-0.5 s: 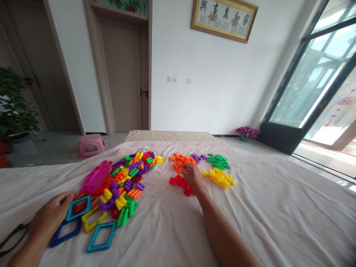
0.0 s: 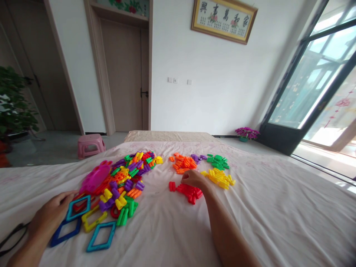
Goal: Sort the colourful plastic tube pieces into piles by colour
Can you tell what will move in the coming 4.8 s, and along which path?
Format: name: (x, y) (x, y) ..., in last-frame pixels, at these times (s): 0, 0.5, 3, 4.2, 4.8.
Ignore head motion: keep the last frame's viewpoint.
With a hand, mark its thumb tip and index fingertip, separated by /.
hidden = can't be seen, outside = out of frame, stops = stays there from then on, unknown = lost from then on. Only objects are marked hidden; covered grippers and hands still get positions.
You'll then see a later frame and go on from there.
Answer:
orange tube piece: (135, 194) (135, 194) (135, 194) (179, 160) hidden
right hand: (185, 182)/(183, 182) (179, 174)/(176, 172) (191, 160)/(188, 157) (179, 162)/(177, 158) (169, 171)/(163, 168)

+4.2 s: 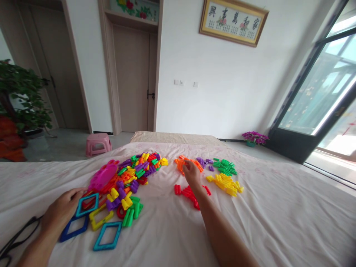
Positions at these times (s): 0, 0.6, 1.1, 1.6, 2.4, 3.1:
green tube piece: (136, 206) (136, 206) (135, 208) (146, 190) (149, 189) (152, 188)
right hand: (185, 165)/(183, 161) (175, 174)/(169, 171) (133, 223)/(132, 206) (154, 194)/(148, 189) (150, 194)/(151, 186) (154, 189)/(155, 178)

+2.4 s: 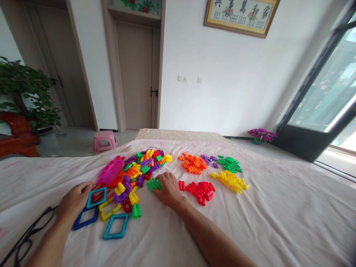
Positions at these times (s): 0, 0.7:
right hand: (155, 189)/(156, 181) (159, 184)/(160, 174)

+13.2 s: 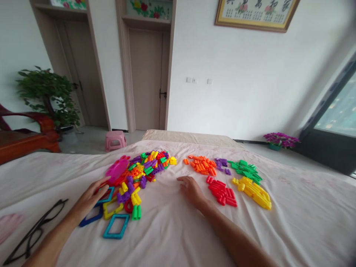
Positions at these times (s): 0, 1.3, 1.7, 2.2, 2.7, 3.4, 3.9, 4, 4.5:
green tube piece: (136, 213) (136, 213) (136, 213) (136, 213) (136, 213) (157, 209) (163, 208) stops
purple tube piece: hidden (165, 205) (165, 205) (165, 205) (165, 205) (167, 202) (168, 196) (169, 194) (169, 193)
pink plastic plate: (117, 169) (114, 168) (118, 169) (126, 172) stops
light blue square frame: (106, 195) (146, 204) (146, 204) (146, 204) (146, 204) (140, 199) (136, 196) (136, 196) hidden
light blue square frame: (116, 226) (116, 226) (116, 226) (116, 226) (116, 226) (135, 223) (141, 222) (140, 223) hidden
dark blue square frame: (92, 214) (92, 214) (92, 214) (92, 214) (92, 214) (131, 205) (127, 202) stops
heap of mixed colourful tube pieces: (142, 173) (151, 173) (153, 173) (154, 176) (157, 179) (157, 178) (155, 176) stops
left hand: (106, 185)/(110, 179) (143, 159)/(143, 157) (150, 158)/(153, 160) (161, 152)/(160, 152) (165, 164)/(166, 161) (158, 220)/(176, 208) (161, 195)/(175, 187) (160, 195)/(170, 182) (164, 196)/(167, 188)
right hand: (183, 187)/(177, 180) (184, 184)/(182, 174) (184, 185)/(181, 175) (186, 184)/(183, 173) (186, 184)/(183, 173) (186, 184)/(181, 178) (186, 184)/(180, 177) (183, 185)/(177, 178) (168, 196)/(167, 190)

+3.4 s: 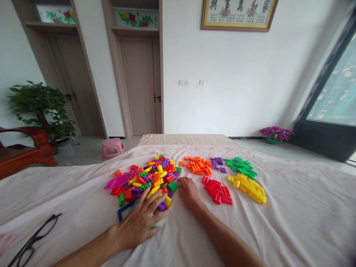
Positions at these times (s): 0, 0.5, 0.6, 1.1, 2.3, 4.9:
red tube piece: hidden hidden hidden hidden (173, 177) (176, 186)
purple tube piece: (162, 206) (163, 200) (163, 198) (164, 196) (221, 167) hidden
light blue square frame: (127, 228) (133, 229) (134, 230) hidden (133, 222) (133, 222)
left hand: (153, 226)/(171, 211) (156, 200)/(169, 190) (155, 200)/(164, 185) (159, 200)/(162, 192) (110, 184)/(111, 183) (113, 184)/(113, 182)
right hand: (181, 186)/(177, 181) (181, 186)/(175, 179) (177, 187)/(172, 181) (162, 200)/(162, 194) (222, 169)/(221, 164) (182, 183)/(178, 178)

